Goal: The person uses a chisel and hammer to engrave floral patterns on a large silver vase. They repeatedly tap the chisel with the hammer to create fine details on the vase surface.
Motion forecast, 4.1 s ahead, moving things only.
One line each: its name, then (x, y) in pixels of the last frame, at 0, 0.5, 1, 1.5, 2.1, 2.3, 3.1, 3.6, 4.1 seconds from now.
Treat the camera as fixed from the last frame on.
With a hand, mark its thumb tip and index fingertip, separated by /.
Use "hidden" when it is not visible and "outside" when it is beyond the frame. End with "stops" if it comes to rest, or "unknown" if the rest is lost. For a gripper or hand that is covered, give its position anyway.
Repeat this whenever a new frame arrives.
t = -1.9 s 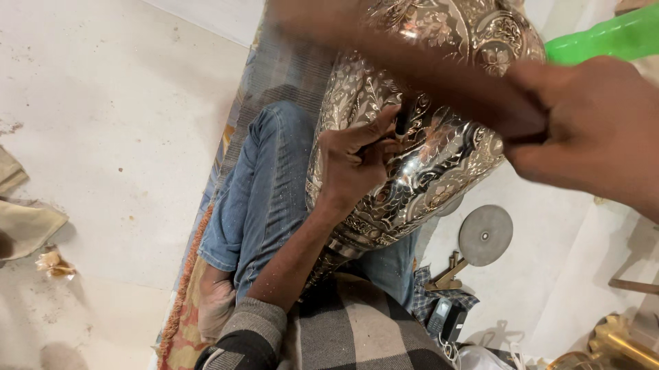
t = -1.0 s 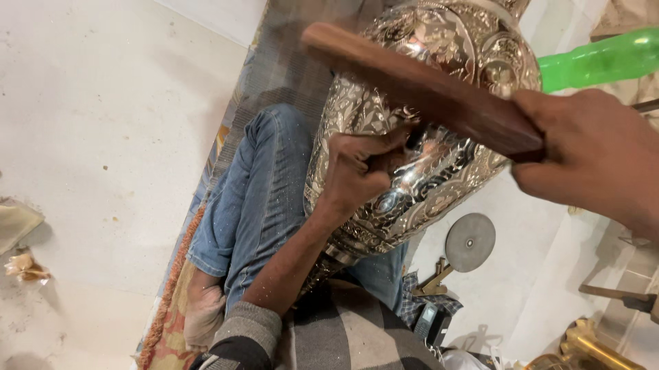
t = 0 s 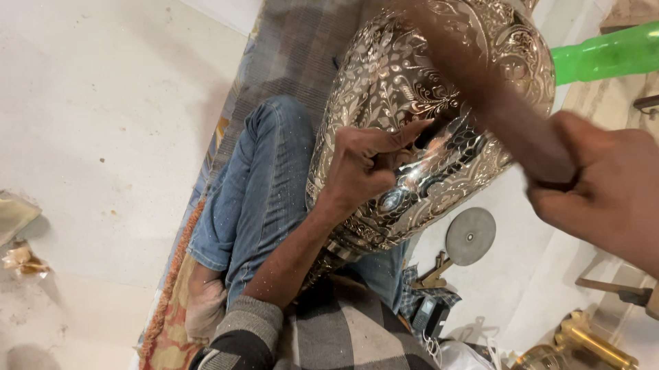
long wooden mallet stick: (486, 90) (509, 81) (480, 90) (549, 212) (470, 276) (470, 276) (470, 276) (470, 276) (461, 261)
small dark metal chisel: (429, 133) (434, 134) (434, 137) (296, 90) (269, 198) (255, 196) (290, 198) (265, 208) (290, 170)
large grey grinding disc: (471, 235) (471, 235) (471, 235) (471, 235) (471, 235) (470, 246) (537, 192) hidden hidden
left hand: (395, 150)/(422, 128) (389, 156)/(424, 127) (393, 152)/(427, 128) (324, 99)/(309, 60) (278, 192)/(279, 177) (265, 194)/(264, 178) (302, 191)/(302, 177) (281, 204)/(278, 194) (307, 173)/(301, 155)
right hand: (528, 193)/(538, 160) (515, 183)/(528, 151) (535, 190)/(552, 165) (476, 226)/(489, 227) (505, 258)/(524, 266) (493, 261)/(527, 291) outside (529, 196)/(515, 189) (426, 266)/(448, 257)

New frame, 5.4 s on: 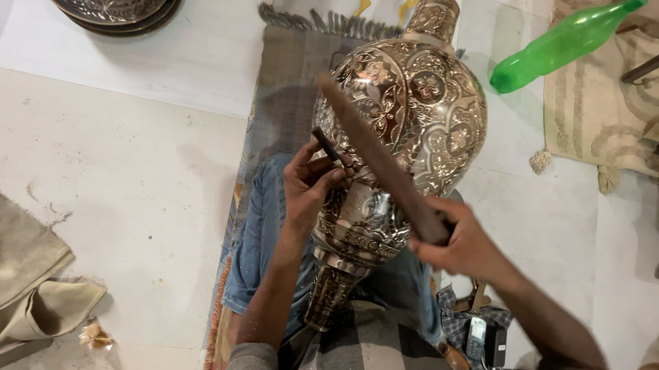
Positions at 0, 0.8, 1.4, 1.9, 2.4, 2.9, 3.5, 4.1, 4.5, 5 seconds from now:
long wooden mallet stick: (383, 162) (317, 87) (331, 58) (363, 55) (357, 102) (388, 76) (381, 95) (362, 103) (373, 58) (391, 77)
small dark metal chisel: (328, 148) (356, 141) (366, 143) (367, 142) (367, 144) (373, 144) (373, 147) (358, 143) stops
left hand: (344, 166)/(335, 131) (347, 151)/(352, 133) (345, 167)/(360, 140) (344, 170)/(359, 138) (340, 166)/(358, 139) (342, 170)/(360, 145) (340, 167)/(360, 156) (340, 168)/(351, 144) (337, 167)/(351, 138) (336, 170)/(354, 155)
right hand: (412, 245)/(406, 211) (410, 148)/(390, 109) (409, 137)/(411, 112) (406, 138)/(410, 112) (431, 161)/(432, 136) (442, 165)/(448, 141) (446, 171)/(458, 146) (447, 156)/(438, 130) (411, 140)/(417, 116) (438, 168)/(447, 144)

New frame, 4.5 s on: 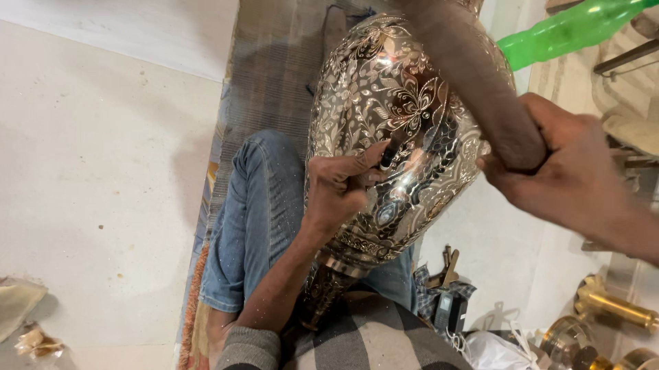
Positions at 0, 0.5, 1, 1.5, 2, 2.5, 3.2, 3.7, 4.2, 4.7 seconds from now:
long wooden mallet stick: (472, 72) (460, 85) (417, 106) (407, 126) (420, 111) (477, 75) (398, 107) (378, 84) (406, 82) (426, 88)
small dark metal chisel: (391, 150) (392, 151) (392, 156) (392, 158) (390, 149) (387, 153) (379, 158) stops
left hand: (359, 174)/(382, 145) (357, 178)/(384, 164) (356, 174)/(363, 185) (356, 174)/(384, 152) (361, 164)/(377, 160) (360, 173)/(381, 150) (348, 176)/(375, 156) (352, 172)/(374, 146) (352, 171)/(374, 158) (352, 174)/(374, 161)
right hand: (476, 170)/(485, 138) (486, 193)/(498, 166) (485, 194)/(494, 163) (483, 196)/(488, 163) (485, 199)/(487, 167) (484, 174)/(491, 139) (455, 186)/(453, 147) (463, 166)/(466, 140) (453, 175)/(460, 149) (473, 194)/(485, 169)

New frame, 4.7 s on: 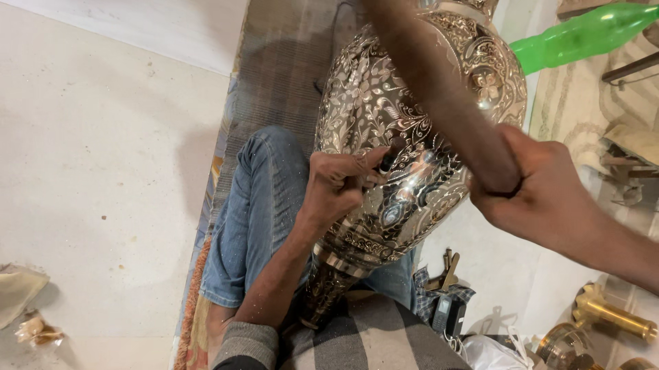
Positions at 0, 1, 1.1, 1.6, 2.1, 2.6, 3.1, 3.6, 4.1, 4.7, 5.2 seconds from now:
long wooden mallet stick: (441, 90) (453, 88) (412, 124) (423, 107) (428, 102) (569, 193) (449, 255) (465, 270) (453, 259) (451, 236) (490, 208)
small dark metal chisel: (391, 155) (392, 161) (393, 163) (392, 164) (391, 166) (258, 134) (270, 230) (307, 266) (307, 232) (288, 171) (437, 107)
left hand: (360, 175)/(384, 162) (371, 170)/(384, 167) (363, 171)/(388, 157) (371, 173)/(384, 169) (362, 177)/(387, 158) (277, 148)/(276, 134) (283, 232)/(268, 212) (309, 260)/(314, 235) (311, 232)/(315, 217) (306, 176)/(299, 161) (437, 141)/(452, 103)
right hand: (484, 200)/(497, 175) (487, 196)/(497, 164) (492, 198)/(498, 168) (477, 194)/(491, 166) (490, 209)/(497, 178) (473, 231)/(485, 228) (425, 269)/(423, 265) (422, 290)/(424, 285) (420, 278)/(417, 270) (415, 260)/(415, 256) (439, 247)/(452, 233)

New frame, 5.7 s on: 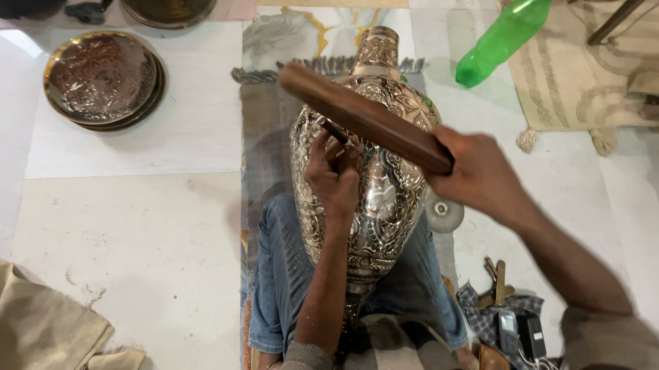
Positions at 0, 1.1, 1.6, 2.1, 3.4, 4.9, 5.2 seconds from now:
long wooden mallet stick: (369, 118) (313, 103) (285, 78) (257, 42) (323, 94) (309, 42) (289, 73)
right hand: (427, 178)/(423, 150) (400, 112)/(389, 87) (385, 106)/(372, 75) (373, 101)/(373, 65) (410, 118)/(400, 91) (385, 103)/(377, 76) (384, 114)/(373, 81)

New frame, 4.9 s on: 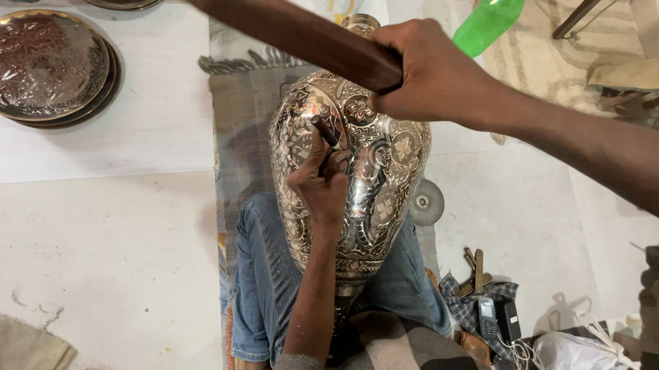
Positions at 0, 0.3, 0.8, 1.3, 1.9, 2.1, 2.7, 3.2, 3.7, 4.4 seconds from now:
long wooden mallet stick: (293, 33) (271, 69) (316, 101) (317, 101) (291, 54) (301, 72) (339, 101) (315, 49) (299, 51) (310, 61)
left hand: (332, 152)/(321, 122) (330, 149)/(324, 121) (334, 146)/(329, 121) (332, 146)/(335, 125) (335, 149)/(339, 125) (334, 152)/(339, 126) (333, 157)/(321, 124) (333, 156)/(320, 122) (332, 156)/(324, 125) (332, 162)/(342, 143)
right hand: (379, 103)/(369, 73) (377, 114)/(364, 78) (398, 116)/(388, 86) (400, 120)/(392, 90) (398, 106)/(398, 72) (401, 116)/(399, 87) (427, 133)/(417, 105) (389, 110)/(396, 91) (386, 116)/(388, 88) (395, 118)/(400, 92)

